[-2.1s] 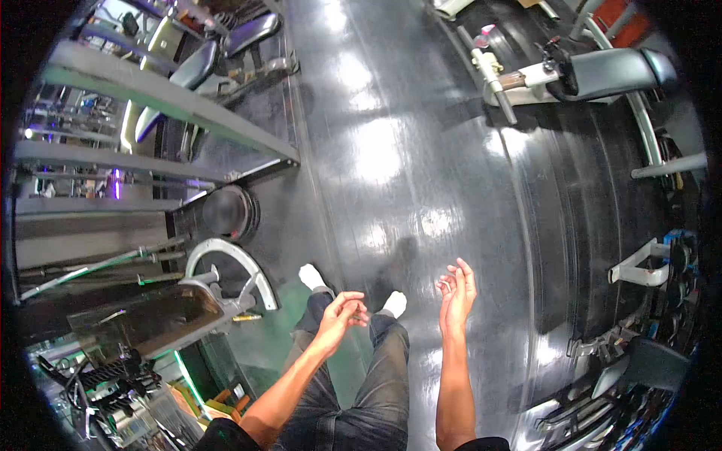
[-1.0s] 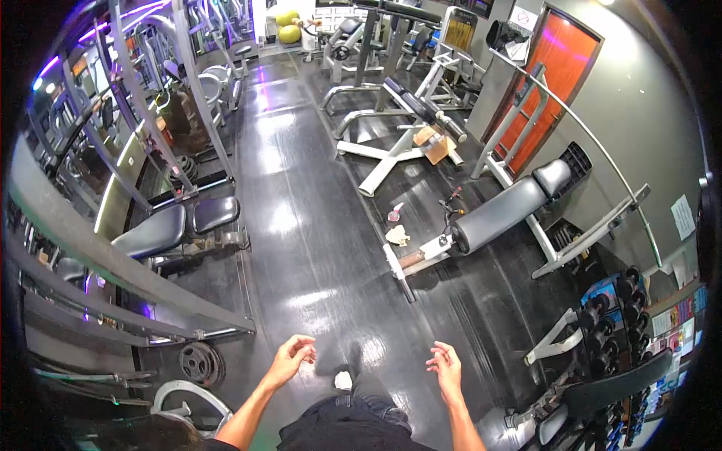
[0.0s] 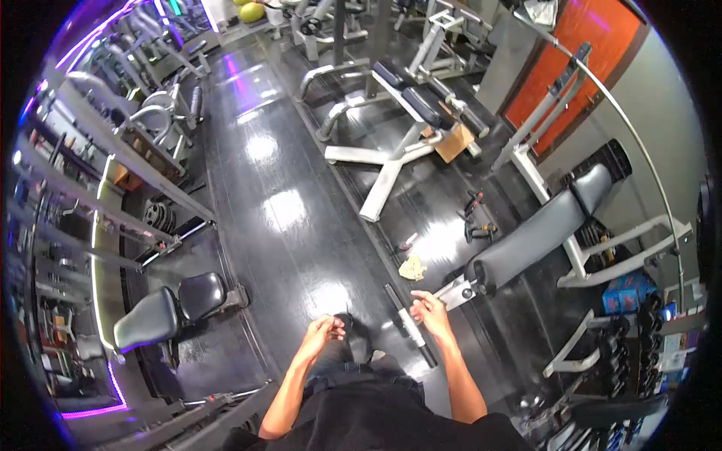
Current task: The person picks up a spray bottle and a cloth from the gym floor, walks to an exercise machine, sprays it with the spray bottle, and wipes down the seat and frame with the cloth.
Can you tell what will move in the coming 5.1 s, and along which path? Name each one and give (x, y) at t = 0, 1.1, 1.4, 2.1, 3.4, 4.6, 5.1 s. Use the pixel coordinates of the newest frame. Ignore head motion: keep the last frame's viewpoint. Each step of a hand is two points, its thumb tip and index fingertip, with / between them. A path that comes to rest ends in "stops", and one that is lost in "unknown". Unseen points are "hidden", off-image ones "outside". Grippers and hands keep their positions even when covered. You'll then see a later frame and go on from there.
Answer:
clear spray bottle with pink nozzle: (406, 244) (406, 244) (408, 242) (420, 237) (296, 146) (259, 63) (250, 49)
beige cleaning cloth: (413, 268) (413, 268) (413, 268) (368, 263) (280, 180) (236, 103) (226, 76)
left hand: (330, 320)/(338, 325) (385, 278)/(387, 276) (403, 274)/(408, 270) (370, 251)/(372, 259) (260, 165)/(274, 164) (223, 96)/(231, 92) (216, 70)/(222, 70)
right hand: (415, 303)/(411, 294) (406, 250)/(416, 249) (406, 239)/(414, 239) (414, 239)/(424, 236) (286, 150)/(288, 129) (252, 55)/(255, 60) (246, 43)/(249, 45)

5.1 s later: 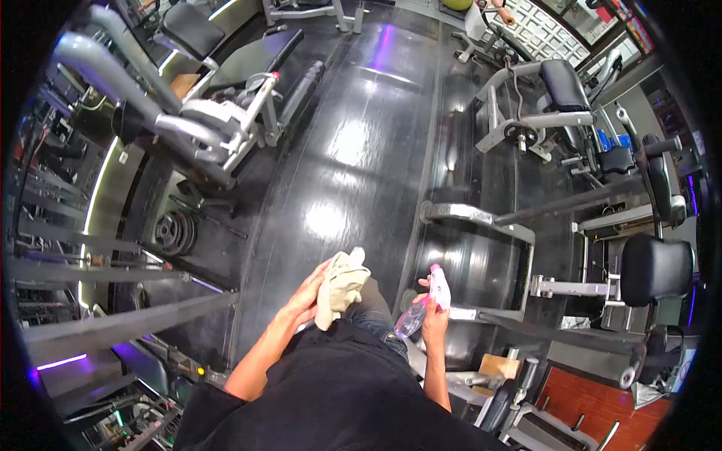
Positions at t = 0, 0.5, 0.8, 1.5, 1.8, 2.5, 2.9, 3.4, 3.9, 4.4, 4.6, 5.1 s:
clear spray bottle with pink nozzle: (422, 308) (435, 115) (430, 74) (426, 20) (416, 2) outside outside outside outside outside outside outside
beige cleaning cloth: (341, 288) (359, 135) (375, 76) (385, 24) (384, 2) outside outside outside outside outside outside outside
left hand: (328, 269)/(342, 264) (337, 135)/(360, 135) (367, 82)/(373, 85) (375, 24)/(384, 27) (371, 7)/(381, 6) outside outside outside outside outside outside outside
right hand: (429, 295)/(431, 275) (431, 112)/(428, 106) (426, 72)/(423, 73) (424, 20)/(422, 20) (413, 5)/(409, 3) outside outside outside outside outside outside outside

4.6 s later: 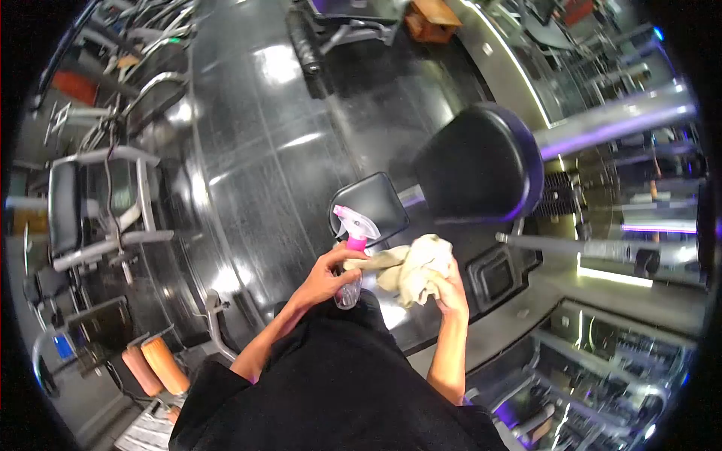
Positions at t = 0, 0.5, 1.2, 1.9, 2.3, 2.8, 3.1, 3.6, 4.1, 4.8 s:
clear spray bottle with pink nozzle: (353, 255) (366, 256) (377, 275) (445, 223) (466, 202) (455, 242) (422, 256) (404, 271) (393, 282) (397, 287)
beige cleaning cloth: (413, 268) (402, 210) (394, 213) (577, 136) (579, 141) (458, 123) (481, 166) (457, 170) (443, 176) (413, 166)
left hand: (359, 270)/(365, 261) (379, 269)/(359, 218) (374, 258)/(368, 235) (460, 211)/(454, 207) (481, 196)/(475, 194) (471, 236)/(464, 233) (435, 247)/(432, 248) (419, 264)/(412, 252) (404, 272)/(396, 260) (407, 279)/(402, 272)
right hand: (421, 270)/(425, 247) (413, 208)/(397, 202) (405, 209)/(398, 203) (602, 152)/(604, 136) (591, 148)/(599, 137) (461, 125)/(444, 120) (502, 182)/(481, 193) (465, 166)/(452, 171) (449, 184)/(444, 188) (410, 168)/(409, 162)

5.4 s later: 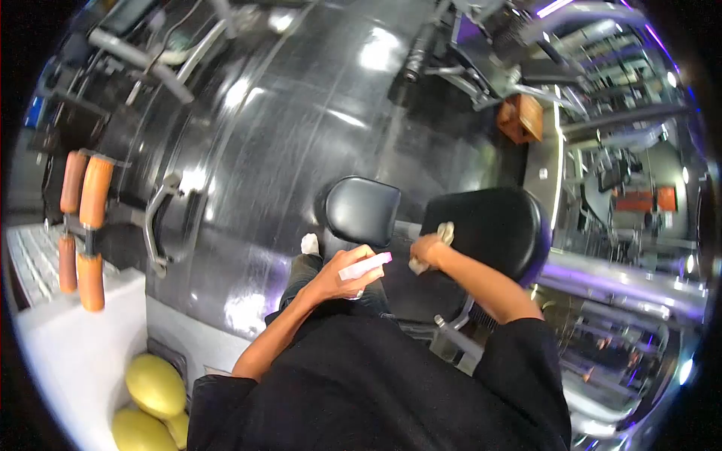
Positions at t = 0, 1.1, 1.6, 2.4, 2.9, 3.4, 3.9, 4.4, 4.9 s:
clear spray bottle with pink nozzle: (362, 271) (464, 278) (460, 304) (501, 323) (501, 338) (472, 315) (467, 318) (471, 309) (435, 310)
beige cleaning cloth: (431, 247) (537, 204) (542, 249) (525, 280) (500, 259) (532, 196) (545, 220) (504, 245) (529, 264)
left hand: (380, 272)/(378, 267) (478, 281)/(478, 272) (472, 300)/(472, 295) (516, 310)/(508, 297) (512, 331)/(515, 313) (481, 313)/(486, 306) (476, 316)/(478, 310) (483, 310)/(484, 304) (444, 309)/(448, 302)
right hand: (421, 261)/(420, 258) (541, 207)/(543, 192) (543, 262)/(544, 249) (515, 285)/(536, 268) (503, 265)/(500, 246) (533, 198)/(529, 187) (544, 231)/(550, 212) (487, 255)/(492, 242) (518, 281)/(520, 272)

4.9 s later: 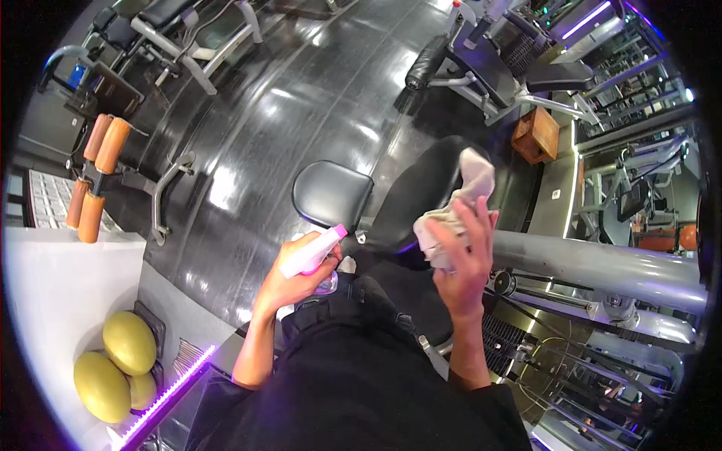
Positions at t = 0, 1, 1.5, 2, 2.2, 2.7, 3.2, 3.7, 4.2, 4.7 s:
clear spray bottle with pink nozzle: (317, 258) (281, 266) (285, 260) (278, 229) (273, 214) (280, 207) (289, 224) (294, 227) (308, 230) (311, 230)
beige cleaning cloth: (453, 216) (375, 254) (425, 158) (409, 173) (416, 154) (399, 186) (397, 192) (415, 161) (385, 196) (328, 266)
left hand: (332, 263)/(336, 253) (294, 266)/(297, 251) (301, 260)/(302, 253) (289, 228)/(290, 221) (283, 214)/(285, 206) (287, 206)/(289, 198) (297, 225)/(297, 216) (300, 232)/(298, 225) (309, 237)/(305, 229) (314, 237)/(310, 232)
right hand: (443, 244)/(433, 222) (369, 279)/(369, 272) (452, 170)/(434, 142) (423, 180)/(417, 172) (410, 169)/(405, 166) (395, 197)/(390, 199) (392, 197)/(391, 197) (412, 161)/(408, 161) (386, 232)/(366, 201) (331, 271)/(327, 252)

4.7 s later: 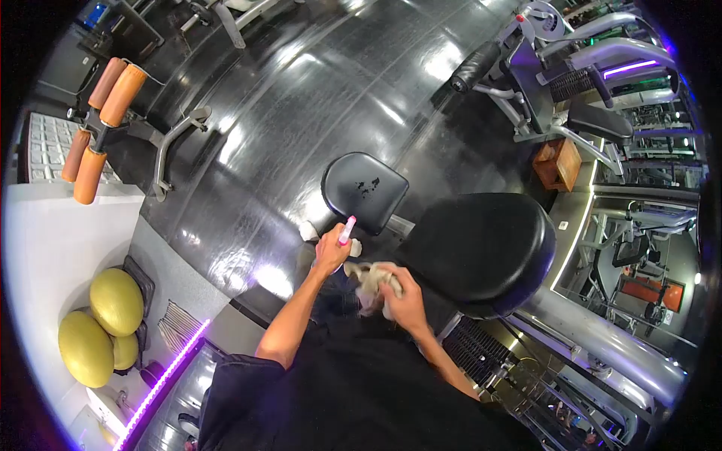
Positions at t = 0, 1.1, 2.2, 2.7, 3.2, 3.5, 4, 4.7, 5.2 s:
clear spray bottle with pink nozzle: (346, 232) (297, 236) (303, 233) (303, 223) (298, 228) (296, 230) (294, 242) (298, 244) (298, 255)
beige cleaning cloth: (373, 286) (376, 177) (334, 166) (386, 213) (402, 187) (382, 226) (372, 218) (345, 214) (338, 203)
left hand: (348, 240)/(344, 233) (304, 238)/(303, 233) (311, 234)/(311, 232) (311, 224)/(311, 220) (304, 230)/(307, 225) (303, 231)/(304, 227) (301, 242)/(301, 237) (304, 244)/(304, 241) (305, 254)/(303, 250)
right hand: (375, 291)/(374, 272) (366, 175)/(367, 167) (326, 174)/(319, 168) (377, 214)/(386, 210) (394, 187)/(398, 180) (389, 222)/(396, 217) (362, 225)/(364, 214) (339, 223)/(331, 215) (329, 217)/(323, 211)

